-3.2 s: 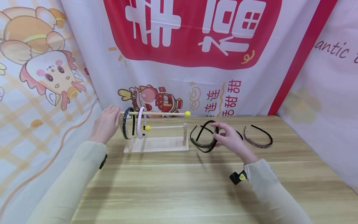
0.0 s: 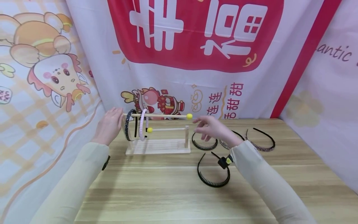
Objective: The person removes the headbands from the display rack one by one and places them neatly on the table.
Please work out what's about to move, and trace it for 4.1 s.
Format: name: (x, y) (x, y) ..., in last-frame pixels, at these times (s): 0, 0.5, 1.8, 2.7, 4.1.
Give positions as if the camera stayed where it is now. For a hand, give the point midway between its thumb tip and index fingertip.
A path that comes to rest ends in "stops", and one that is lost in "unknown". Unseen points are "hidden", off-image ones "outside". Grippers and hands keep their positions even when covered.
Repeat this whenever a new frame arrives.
pale pink toothed headband: (142, 124) (142, 124) (142, 125) (144, 123) (169, 110)
right hand: (191, 127) (174, 108) (137, 117) (138, 116) (163, 101)

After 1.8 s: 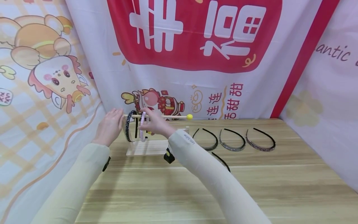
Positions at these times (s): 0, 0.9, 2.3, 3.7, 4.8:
pale pink toothed headband: (142, 126) (144, 124) (170, 111) (214, 116) (244, 141)
right hand: (137, 118) (138, 117) (163, 101) (208, 106) (240, 128)

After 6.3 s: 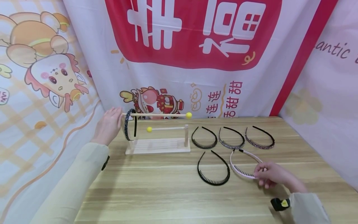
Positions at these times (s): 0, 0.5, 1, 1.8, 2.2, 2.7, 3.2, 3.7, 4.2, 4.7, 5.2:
dark blue beaded headband: (126, 124) (126, 124) (126, 124) (126, 124) (126, 124) (126, 124) (126, 124) (126, 124) (126, 124) (126, 125) (135, 125)
right hand: (250, 175) (249, 179) (247, 173) (230, 141) (210, 123) (184, 114) (160, 108) (142, 110) (128, 115) (125, 117) (129, 119)

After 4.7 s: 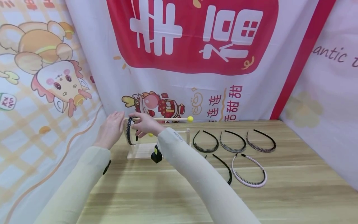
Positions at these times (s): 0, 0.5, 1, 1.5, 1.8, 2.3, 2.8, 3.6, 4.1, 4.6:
dark blue beaded headband: (129, 129) (137, 128) (142, 127) (153, 123) (160, 120) (175, 118) (187, 117) (218, 116) (243, 123) (266, 137)
right hand: (128, 121) (131, 123) (137, 119) (147, 113) (155, 110) (170, 109) (183, 108) (214, 108) (239, 116) (263, 127)

